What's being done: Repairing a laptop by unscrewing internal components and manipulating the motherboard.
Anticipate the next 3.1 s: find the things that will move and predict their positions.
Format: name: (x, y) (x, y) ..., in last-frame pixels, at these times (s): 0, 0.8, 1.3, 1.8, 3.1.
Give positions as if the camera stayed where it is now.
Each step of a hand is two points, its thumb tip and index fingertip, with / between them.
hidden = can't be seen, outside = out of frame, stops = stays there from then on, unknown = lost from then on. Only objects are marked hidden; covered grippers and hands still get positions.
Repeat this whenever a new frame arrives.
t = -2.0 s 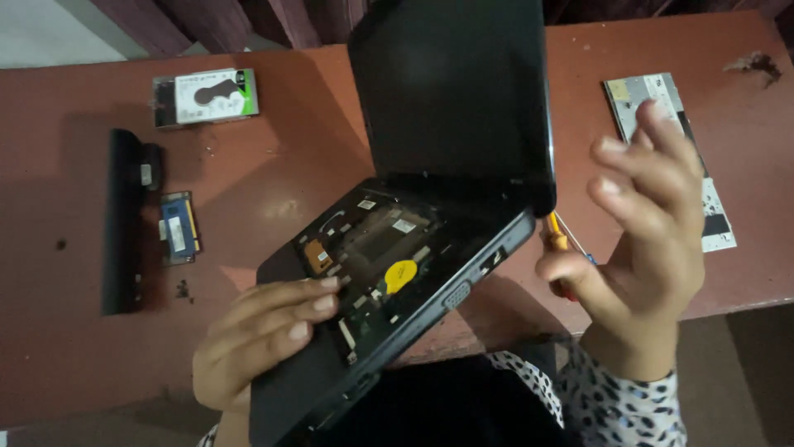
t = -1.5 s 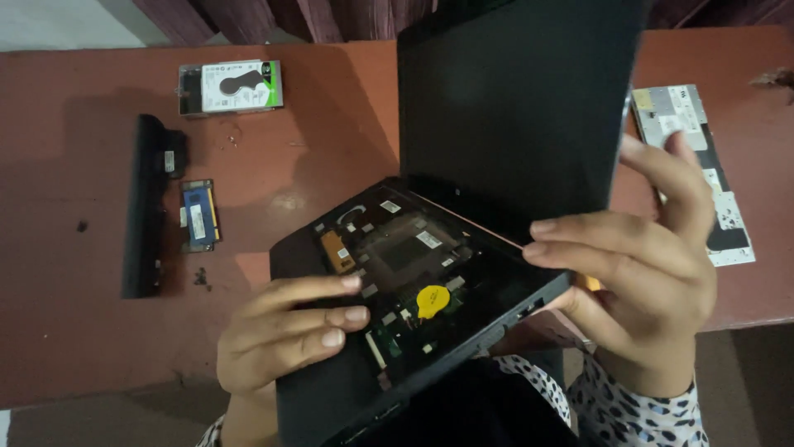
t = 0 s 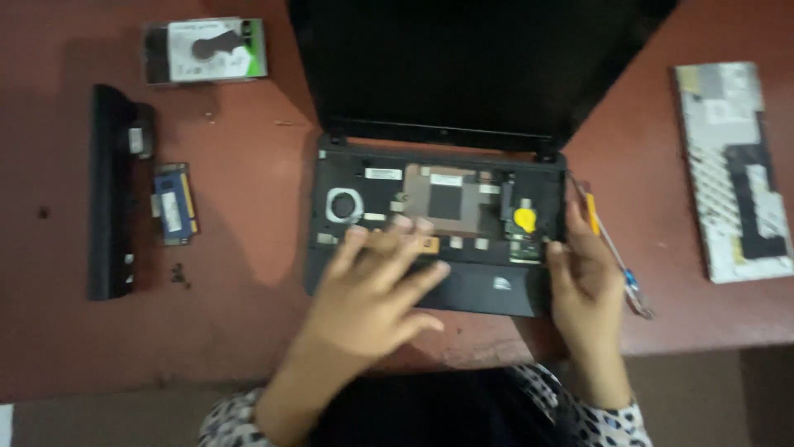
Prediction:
black laptop with keyboard removed: (442, 155) (404, 159) (424, 160) stops
yellow screwdriver with red cap: (595, 223) (595, 223) (595, 223) (595, 223) (696, 206)
left hand: (438, 327)/(443, 266) (408, 305)/(364, 216) (418, 291)/(378, 205) (156, 270)/(156, 256) (211, 265)/(208, 252)
right hand: (554, 243)/(571, 202) (490, 248)/(513, 194) (446, 263)/(468, 203) unknown

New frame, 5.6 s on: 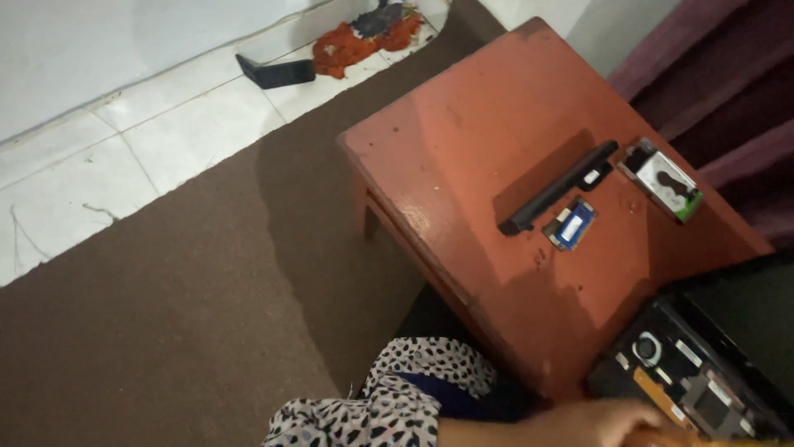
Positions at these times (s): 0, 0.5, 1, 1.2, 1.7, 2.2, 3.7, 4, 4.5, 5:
left hand: outside/(670, 430) (699, 446)/(704, 416) (594, 298)/(596, 284) (593, 290)/(588, 287) (738, 437)/(740, 427) outside outside outside/(784, 415) (697, 432)/(706, 369) (699, 428)/(703, 368)

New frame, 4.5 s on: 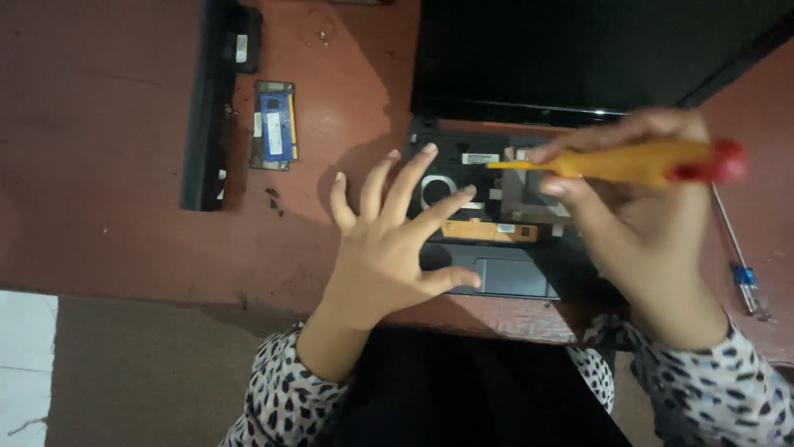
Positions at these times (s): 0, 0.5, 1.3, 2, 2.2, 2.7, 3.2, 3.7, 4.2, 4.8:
yellow screwdriver with red cap: (620, 163) (508, 129) (480, 120) (468, 118) (455, 129) (483, 126) (479, 124) (453, 125) (476, 106) (468, 112)
left hand: (481, 281)/(471, 192) (480, 276)/(469, 192) (480, 273)/(470, 193) stops
right hand: (550, 184)/(617, 136) (460, 161)/(459, 141) (461, 141)/(443, 133) (457, 141)/(433, 99) (436, 165)/(452, 124) (429, 155)/(454, 142) (468, 150)/(443, 123) (447, 154)/(440, 124) (447, 137)/(439, 95) (465, 137)/(434, 104)

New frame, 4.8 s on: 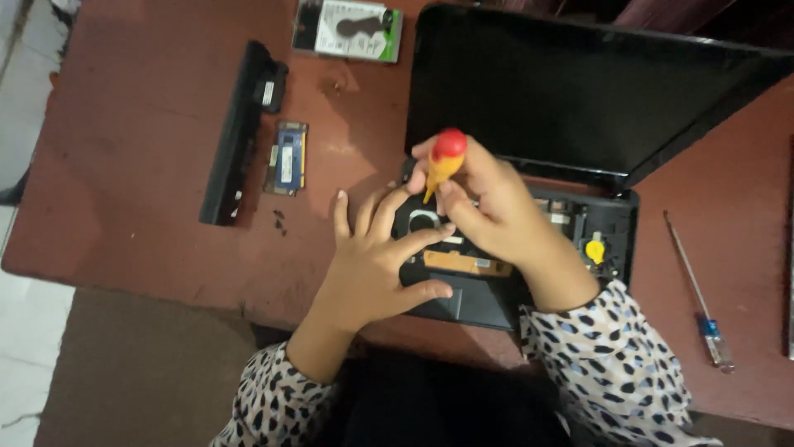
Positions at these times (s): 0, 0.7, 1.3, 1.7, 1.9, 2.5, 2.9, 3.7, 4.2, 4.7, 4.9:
yellow screwdriver with red cap: (442, 163) (435, 172) (442, 168) (442, 171) (424, 179) (442, 172) (425, 182) (426, 161) (440, 167) (414, 165) (417, 172)
right hand: (438, 183)/(415, 154) (431, 184)/(415, 139) (410, 186)/(414, 167) (428, 189)/(409, 163) (414, 196)/(401, 169) (421, 195)/(409, 181) (419, 199)/(425, 189) (427, 182)/(407, 171) (413, 185)/(427, 167) (414, 187)/(402, 178) (408, 198)/(418, 180)

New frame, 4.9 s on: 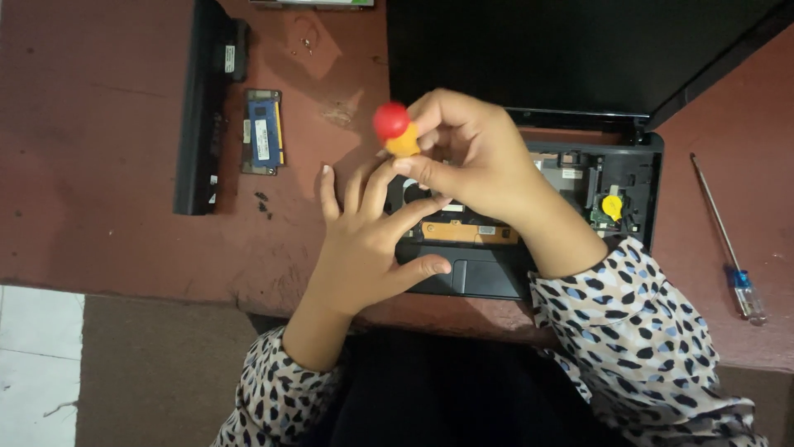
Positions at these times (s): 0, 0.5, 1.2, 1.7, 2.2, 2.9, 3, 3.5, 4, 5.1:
yellow screwdriver with red cap: (399, 137) (414, 127) (419, 149) (410, 154) (444, 143) (449, 140) (438, 140) (434, 144) (409, 135) (430, 134)
right hand: (393, 168)/(403, 146) (411, 154)/(399, 140) (392, 183)/(418, 140) (397, 175)/(421, 163) (402, 174)/(416, 119) (401, 156)/(408, 105) (396, 173)/(411, 101) (397, 161)/(425, 120) (405, 158)/(415, 109) (412, 169)/(399, 137)

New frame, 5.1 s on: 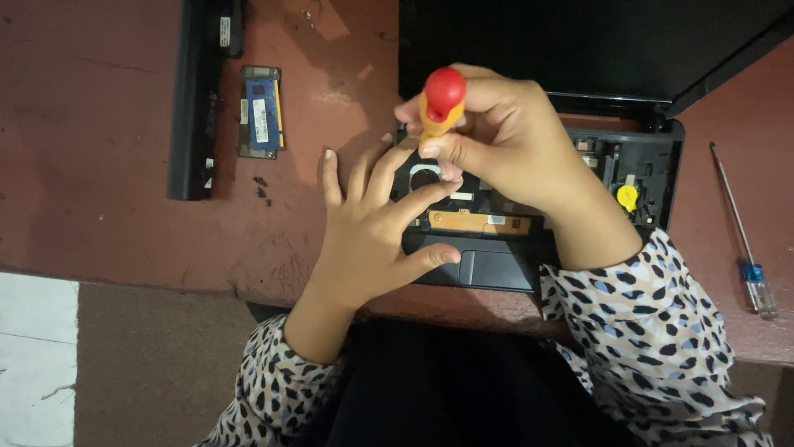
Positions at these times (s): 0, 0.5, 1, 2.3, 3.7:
yellow screwdriver with red cap: (439, 114) (459, 109) (442, 132) (447, 124) (424, 152)
right hand: (420, 152)/(406, 117) (439, 139)/(415, 97) (398, 157)/(410, 117) (416, 163)/(428, 80) (404, 157)/(415, 108)

